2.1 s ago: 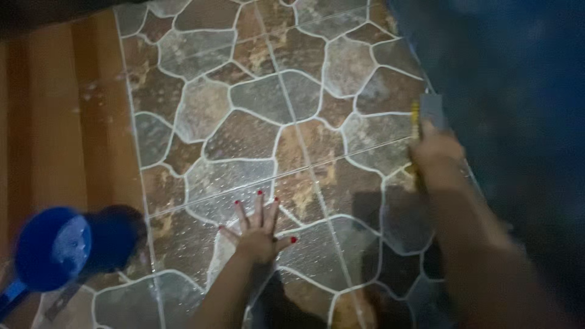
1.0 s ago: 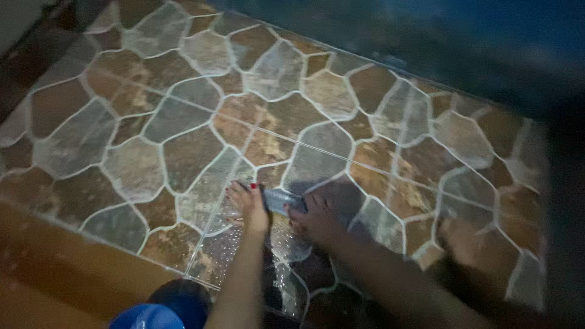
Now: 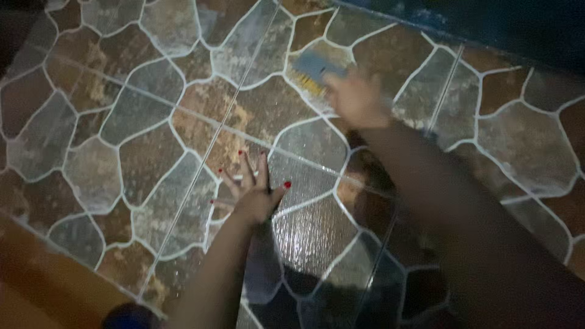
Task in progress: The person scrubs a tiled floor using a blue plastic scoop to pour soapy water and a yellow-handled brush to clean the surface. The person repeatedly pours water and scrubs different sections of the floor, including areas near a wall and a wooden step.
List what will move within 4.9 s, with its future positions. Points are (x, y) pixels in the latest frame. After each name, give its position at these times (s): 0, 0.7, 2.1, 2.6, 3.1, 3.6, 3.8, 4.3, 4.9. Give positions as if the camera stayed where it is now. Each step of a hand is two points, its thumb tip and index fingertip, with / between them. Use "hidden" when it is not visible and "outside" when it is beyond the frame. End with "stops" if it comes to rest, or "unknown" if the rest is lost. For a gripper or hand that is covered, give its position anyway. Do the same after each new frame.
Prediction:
grey scrub brush with yellow bristles: (320, 73) (402, 108) outside (363, 128) (288, 258) (309, 243) (361, 193) outside (347, 235)
left hand: (290, 188)/(265, 155) (280, 171)/(260, 150) (348, 168)/(323, 138) (312, 165)/(302, 143) (272, 171)/(266, 149) (296, 178)/(287, 151) (302, 193)/(294, 161) (318, 209)/(304, 174) (305, 239)/(295, 206)
right hand: (332, 95)/(329, 85) (410, 125)/(411, 117) outside (357, 152)/(370, 127) (293, 282)/(307, 278) (301, 272)/(311, 255) (364, 222)/(379, 212) outside (346, 280)/(343, 261)

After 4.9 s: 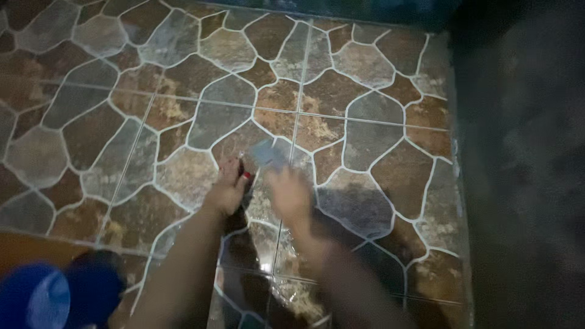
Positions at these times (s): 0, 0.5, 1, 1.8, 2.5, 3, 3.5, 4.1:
grey scrub brush with yellow bristles: (270, 157) (294, 173) (415, 190) (305, 197) (271, 168) (267, 149) (413, 143) (216, 276)
left hand: (246, 175)/(235, 157) (245, 221)/(234, 198) (246, 222)/(234, 196) (247, 204)/(236, 188) (236, 207)/(224, 186) (236, 213)/(218, 193) (257, 211)/(240, 189) outside/(78, 292)
right hand: (278, 189)/(274, 179) (302, 197)/(306, 188) (399, 211)/(411, 199) (317, 222)/(326, 210) (282, 197)/(285, 186) (265, 162)/(270, 157) (400, 161)/(411, 152) (227, 302)/(217, 282)

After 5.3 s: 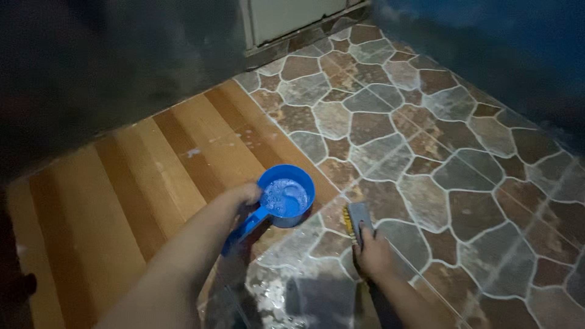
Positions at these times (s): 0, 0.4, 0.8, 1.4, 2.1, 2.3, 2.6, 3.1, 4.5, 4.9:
grey scrub brush with yellow bristles: (358, 224) (293, 180) (267, 160) (253, 152) (245, 146) (243, 146) (242, 145) (276, 117) (177, 117) (222, 91)
blue plastic scoop: (285, 194) (259, 180) (233, 169) (154, 208) (145, 214) stops
left hand: (264, 197)/(265, 200) (243, 175)/(246, 173) (213, 168)/(218, 168) (130, 210)/(120, 209) (159, 205)/(162, 208) (148, 188)/(157, 188) (162, 98)/(174, 101) (215, 179)/(198, 164) (213, 155)/(178, 150) (213, 153)/(179, 148)
right hand: (354, 245)/(362, 224) (290, 203)/(296, 181) (267, 180)/(270, 163) (255, 170)/(256, 149) (250, 167)/(247, 144) (248, 163)/(245, 143) (249, 161)/(245, 142) (275, 130)/(278, 121) (183, 131)/(181, 127) (223, 104)/(232, 105)

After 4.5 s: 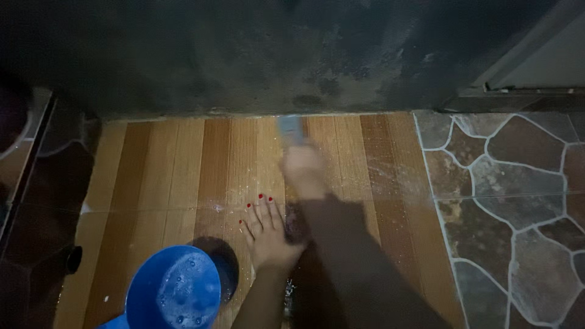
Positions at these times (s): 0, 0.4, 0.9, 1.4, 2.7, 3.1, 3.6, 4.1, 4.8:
grey scrub brush with yellow bristles: (292, 133) (378, 130) (293, 131) (300, 145) (431, 146) (368, 167) (305, 193) (501, 241) (330, 219)
left hand: (312, 235)/(267, 197) (312, 233)/(270, 196) (282, 222)/(242, 204) (266, 227)/(235, 207) (263, 224)/(253, 208) (254, 213)/(243, 205) (271, 226)/(256, 199) (259, 258)/(241, 234) (262, 275)/(250, 244)
right hand: (289, 159)/(290, 149) (369, 152)/(379, 156) (284, 154)/(289, 149) (295, 168)/(312, 157) (417, 170)/(435, 156) (348, 196)/(368, 187) (303, 221)/(309, 210) (466, 255)/(489, 248) (315, 253)/(319, 227)

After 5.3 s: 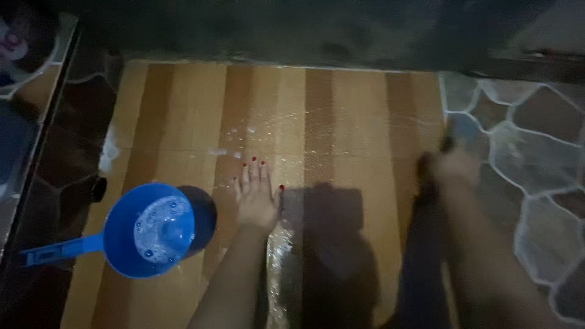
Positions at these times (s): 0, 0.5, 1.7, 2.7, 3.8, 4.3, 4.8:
grey scrub brush with yellow bristles: (458, 134) (240, 100) (349, 147) (487, 88) (431, 82) (552, 129) (373, 145)
left hand: (279, 188)/(261, 163) (257, 163)/(240, 145) (272, 173)/(271, 144) (389, 155)/(377, 130) (385, 133)/(380, 111) (369, 133)/(367, 110) (349, 155)/(332, 137)
right hand: (430, 152)/(457, 145) (246, 123)/(241, 113) (351, 179)/(352, 151) (451, 111)/(485, 90) (410, 107)/(418, 100) (525, 141)/(547, 135) (358, 179)/(363, 176)

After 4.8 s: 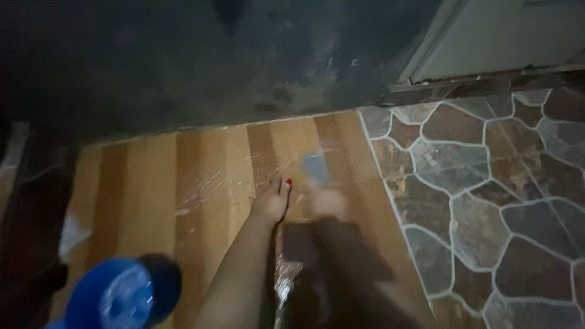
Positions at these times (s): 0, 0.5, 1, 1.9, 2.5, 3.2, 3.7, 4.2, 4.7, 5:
grey scrub brush with yellow bristles: (315, 171) (327, 204) (351, 211) (369, 248) (418, 321) (498, 302) (339, 271) outside outside outside
left hand: (289, 181)/(277, 171) (258, 264)/(238, 243) (233, 271)/(223, 236) (125, 306)/(121, 298) (125, 288)/(131, 299) outside outside outside outside outside
right hand: (310, 200)/(314, 197) (333, 227)/(336, 219) (339, 250)/(344, 239) (363, 277)/(367, 256) outside/(431, 317) (482, 328)/(500, 304) (347, 300)/(354, 275) outside/(327, 324) outside outside

